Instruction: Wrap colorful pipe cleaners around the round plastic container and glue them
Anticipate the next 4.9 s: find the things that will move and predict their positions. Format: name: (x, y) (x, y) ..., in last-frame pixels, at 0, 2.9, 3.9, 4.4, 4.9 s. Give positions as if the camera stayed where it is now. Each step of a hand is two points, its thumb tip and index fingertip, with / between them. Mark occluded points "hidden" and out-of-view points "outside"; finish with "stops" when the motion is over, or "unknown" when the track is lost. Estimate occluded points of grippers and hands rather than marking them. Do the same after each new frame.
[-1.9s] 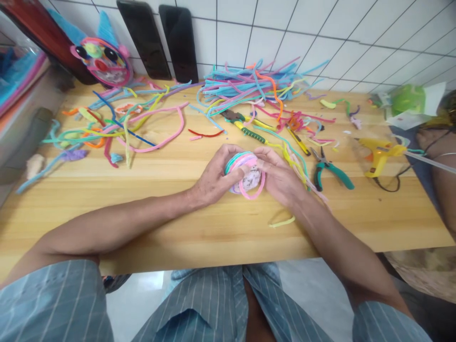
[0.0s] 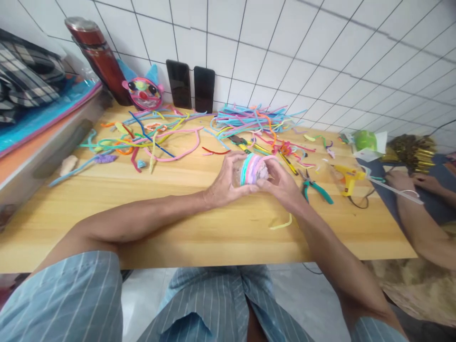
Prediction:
round plastic container wrapped in pipe cleaners: (252, 170) (251, 181) stops
yellow hot glue gun: (351, 176) (289, 196) (288, 197) hidden hidden
left hand: (256, 190)/(246, 157) (255, 180)/(252, 170) (258, 198)/(259, 166) (259, 195)/(266, 180) (258, 195)/(262, 177)
right hand: (254, 180)/(255, 161) (284, 197)/(279, 191) (286, 197)/(276, 190) unknown

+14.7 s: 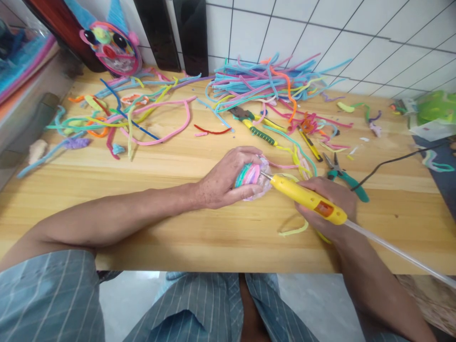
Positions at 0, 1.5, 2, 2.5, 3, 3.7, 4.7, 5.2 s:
long pink pipe cleaner: (284, 166) (284, 167) (285, 167) (286, 168) (286, 168) (285, 168) (287, 168) (302, 173)
yellow hot glue gun: (309, 199) (308, 199) (311, 197) (314, 198) (312, 198) (311, 199) (309, 196) outside
right hand: (293, 196)/(290, 191) (293, 195)/(288, 191) (299, 194)/(292, 192) (297, 195)/(291, 191) (296, 194)/(292, 191) (293, 197)/(289, 194) (297, 195)/(292, 191) (418, 176)/(421, 185)

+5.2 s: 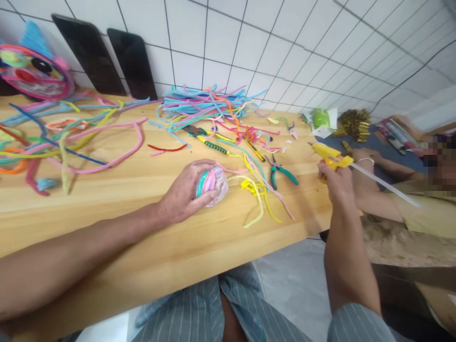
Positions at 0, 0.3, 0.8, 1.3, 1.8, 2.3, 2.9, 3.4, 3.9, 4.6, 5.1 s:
long pink pipe cleaner: (246, 172) (246, 173) (229, 161) (225, 165) (224, 176) (228, 179) (231, 181) (228, 183) (228, 181) (232, 176) (230, 177)
yellow hot glue gun: (331, 157) (321, 159) (305, 163) stops
left hand: (215, 192)/(216, 169) (215, 193)/(216, 171) (221, 200)/(218, 173) (222, 197)/(218, 173) (215, 193)/(218, 175) (217, 194)/(219, 174) (218, 198)/(221, 172) (219, 200)/(221, 172) (221, 201)/(223, 175) (220, 197)/(222, 177) (222, 190)/(217, 180)

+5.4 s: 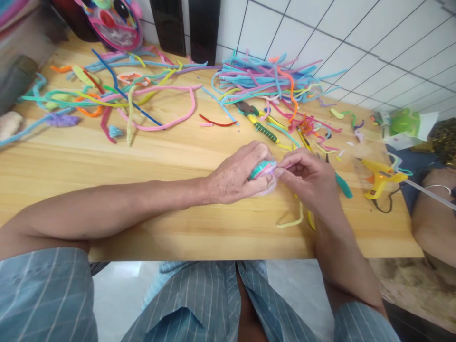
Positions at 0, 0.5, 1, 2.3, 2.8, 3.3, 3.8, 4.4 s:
long pink pipe cleaner: (282, 170) (281, 169) (282, 150) (276, 144) stops
left hand: (272, 178)/(270, 170) (271, 177)/(267, 167) (270, 159)/(261, 153) (271, 166)/(262, 158) (271, 170)/(264, 159) (270, 173)/(265, 161) (270, 173)/(263, 160) (265, 178)/(266, 159)
right hand: (268, 170)/(278, 170) (269, 170)/(276, 172) (269, 177)/(280, 164) (261, 179)/(267, 164) (261, 181)/(266, 167) (259, 180)/(265, 168) (261, 182)/(267, 169) (256, 186)/(265, 168)

